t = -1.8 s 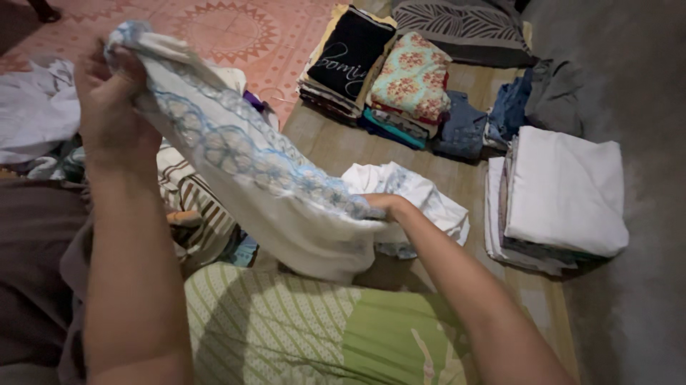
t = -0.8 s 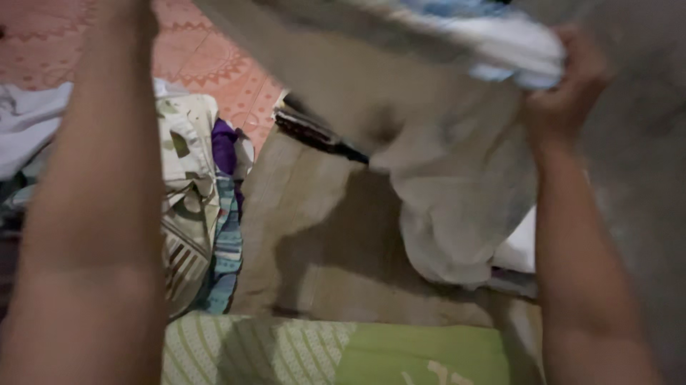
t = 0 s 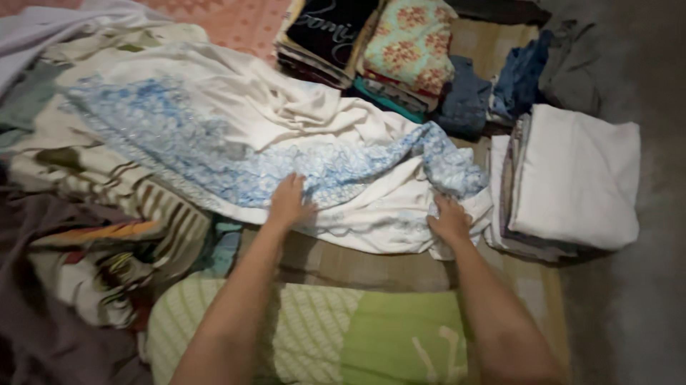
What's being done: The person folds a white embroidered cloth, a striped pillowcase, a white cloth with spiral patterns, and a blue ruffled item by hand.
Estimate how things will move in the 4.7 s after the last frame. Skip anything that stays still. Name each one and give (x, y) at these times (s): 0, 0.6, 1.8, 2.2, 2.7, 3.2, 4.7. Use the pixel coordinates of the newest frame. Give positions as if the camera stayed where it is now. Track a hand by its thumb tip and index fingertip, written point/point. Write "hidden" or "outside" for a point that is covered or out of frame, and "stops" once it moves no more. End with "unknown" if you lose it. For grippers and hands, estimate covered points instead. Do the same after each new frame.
white cloth with blue embroidery: (284, 150) (296, 146) (286, 158) (282, 160) (278, 166) (287, 156) (300, 162)
left hand: (311, 202)/(298, 176) (303, 191)/(301, 181) (299, 233)/(302, 234) (285, 231)/(299, 225) (299, 186)/(285, 162) (311, 174)/(317, 165) (310, 249)/(316, 243)
right hand: (425, 218)/(436, 195) (452, 181)/(441, 181) (494, 199)/(509, 191) (435, 246)/(433, 238) (409, 212)/(407, 205) (328, 172)/(318, 155) (458, 241)/(455, 227)

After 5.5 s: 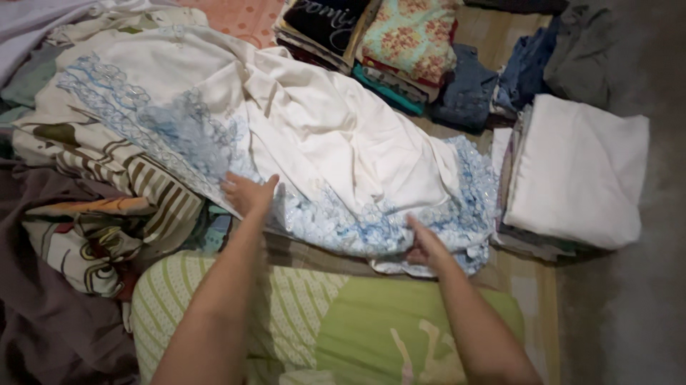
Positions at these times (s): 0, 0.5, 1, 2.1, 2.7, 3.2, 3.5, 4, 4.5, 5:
white cloth with blue embroidery: (295, 150) (292, 145) (308, 106) (317, 113) (300, 143) (305, 145) (299, 140) (284, 155) (350, 170) (362, 187)
left hand: (277, 177)/(226, 172) (237, 140)/(234, 142) (86, 9)/(93, 26) outside (130, 100)/(113, 102) (129, 72)/(116, 66) (88, 42)/(91, 37) (21, 83)/(6, 85) (369, 141)/(370, 129) (391, 287)/(418, 284)
right hand: (408, 222)/(400, 236) (449, 188)/(438, 180) (489, 153)/(481, 135) (497, 150)/(486, 139) (435, 214)/(428, 209) (389, 234)/(373, 231) (414, 207)/(403, 199) (445, 220)/(462, 210) (457, 198)/(448, 195) (394, 208)/(396, 201)

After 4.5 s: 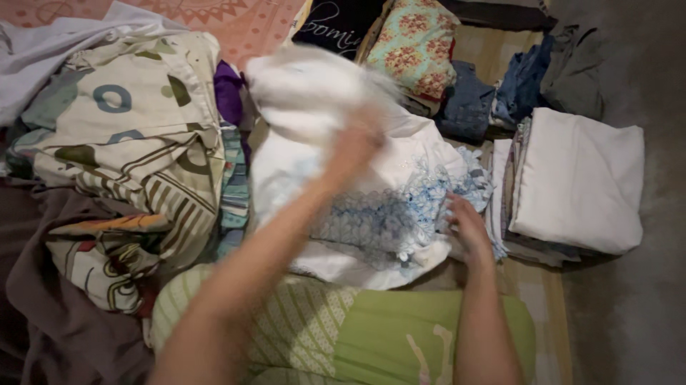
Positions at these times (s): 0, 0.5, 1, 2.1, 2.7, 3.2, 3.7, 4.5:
white cloth with blue embroidery: (354, 176) (366, 193) (369, 198) (368, 167) (380, 176) (379, 191) (392, 193) (383, 169)
left hand: (372, 148)/(373, 136) (398, 289)/(424, 286) (388, 326)/(431, 319) (362, 220)/(397, 180) (264, 120)/(264, 109) (241, 125)/(233, 103) (226, 173)/(233, 162) (142, 140)/(134, 142)
right hand: (459, 202)/(450, 200) (397, 214)/(399, 208) (381, 216)/(386, 201) (467, 27)/(466, 20) (590, 111)/(596, 113) (586, 150)/(593, 143) (636, 144)/(655, 133) outside

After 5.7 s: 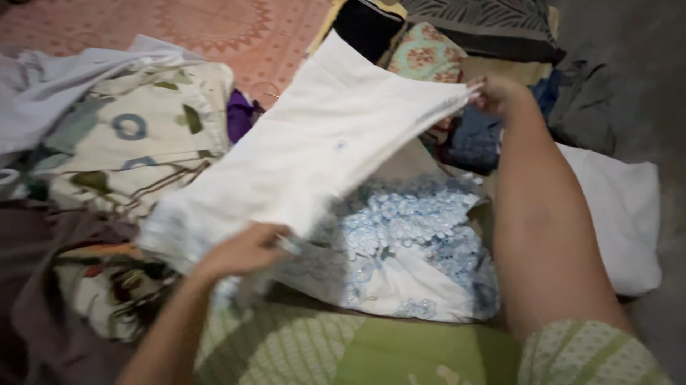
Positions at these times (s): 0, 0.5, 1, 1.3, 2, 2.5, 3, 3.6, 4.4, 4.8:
white cloth with blue embroidery: (338, 176) (394, 211) (388, 217) (383, 222) (405, 121) (378, 194) (374, 213) (374, 221) stops
left hand: (289, 251)/(292, 235) (487, 354)/(511, 338) (305, 185)/(286, 191) (303, 188)/(299, 196) (295, 39)/(290, 24) (282, 214)/(278, 208) (278, 234)/(267, 222) (283, 191)/(269, 196) (358, 195)/(362, 176) (328, 168)/(320, 147)
right hand: (478, 76)/(470, 80) (518, 131)/(531, 108) (452, 224)/(483, 216) (448, 228)/(488, 238) (544, 118)/(540, 112) (464, 246)/(463, 247) (463, 274)/(466, 278) (484, 238)/(492, 238) (404, 215)/(406, 196) (444, 206)/(459, 191)

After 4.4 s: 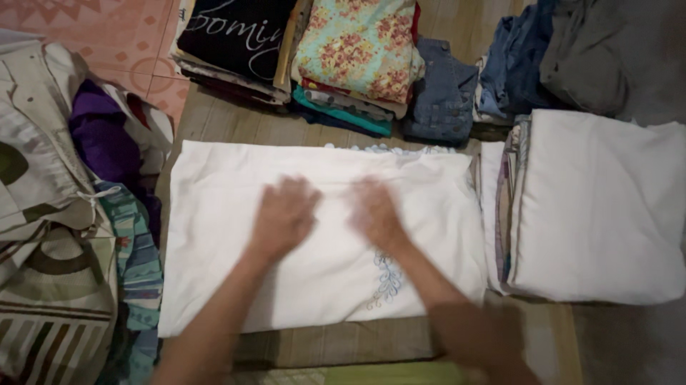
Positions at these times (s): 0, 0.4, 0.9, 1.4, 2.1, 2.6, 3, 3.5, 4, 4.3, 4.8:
white cloth with blue embroidery: (324, 235) (322, 232) (325, 231) (349, 227) (384, 224) (381, 225) (305, 242) (339, 230) (337, 233) stops
left hand: (297, 212)/(297, 187) (251, 182)/(232, 156) (220, 239)/(188, 216) (249, 251)/(237, 219) (335, 250)/(306, 216) (259, 224)/(281, 217) (119, 249)/(173, 221) (315, 253)/(309, 221) (302, 249)/(287, 217) (308, 250)/(296, 217) (288, 225)/(285, 218)
right hand: (363, 219)/(361, 195) (410, 193)/(426, 170) (410, 232)/(424, 208) (309, 258)/(312, 235) (371, 239)/(377, 218) (301, 228)/(305, 201) (158, 256)/(153, 205) (386, 246)/(393, 219) (391, 259)/(388, 246) (392, 224)/(396, 219) (375, 225)/(366, 225)

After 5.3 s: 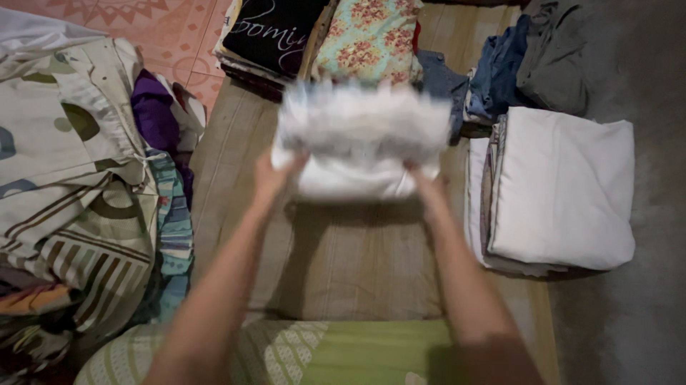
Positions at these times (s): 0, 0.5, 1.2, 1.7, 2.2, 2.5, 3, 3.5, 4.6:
white cloth with blue embroidery: (359, 144) (345, 208) (341, 207) (398, 167) (562, 180) (560, 183) (532, 181) (562, 170) (562, 170)
left hand: (300, 159)/(294, 161) (338, 218)/(338, 193) (300, 203)/(263, 202) (359, 161)/(363, 152) (547, 189)/(523, 140) (564, 190)/(561, 139) (540, 192)/(538, 145) (481, 181)/(476, 139) (60, 179)/(53, 166)
right hand: (410, 171)/(416, 175) (356, 217)/(362, 194) (380, 199)/(389, 194) (459, 183)/(448, 175) (568, 251)/(645, 265) (563, 164)/(581, 136) (534, 163)/(553, 139) (517, 155)/(540, 126) (192, 207)/(180, 166)

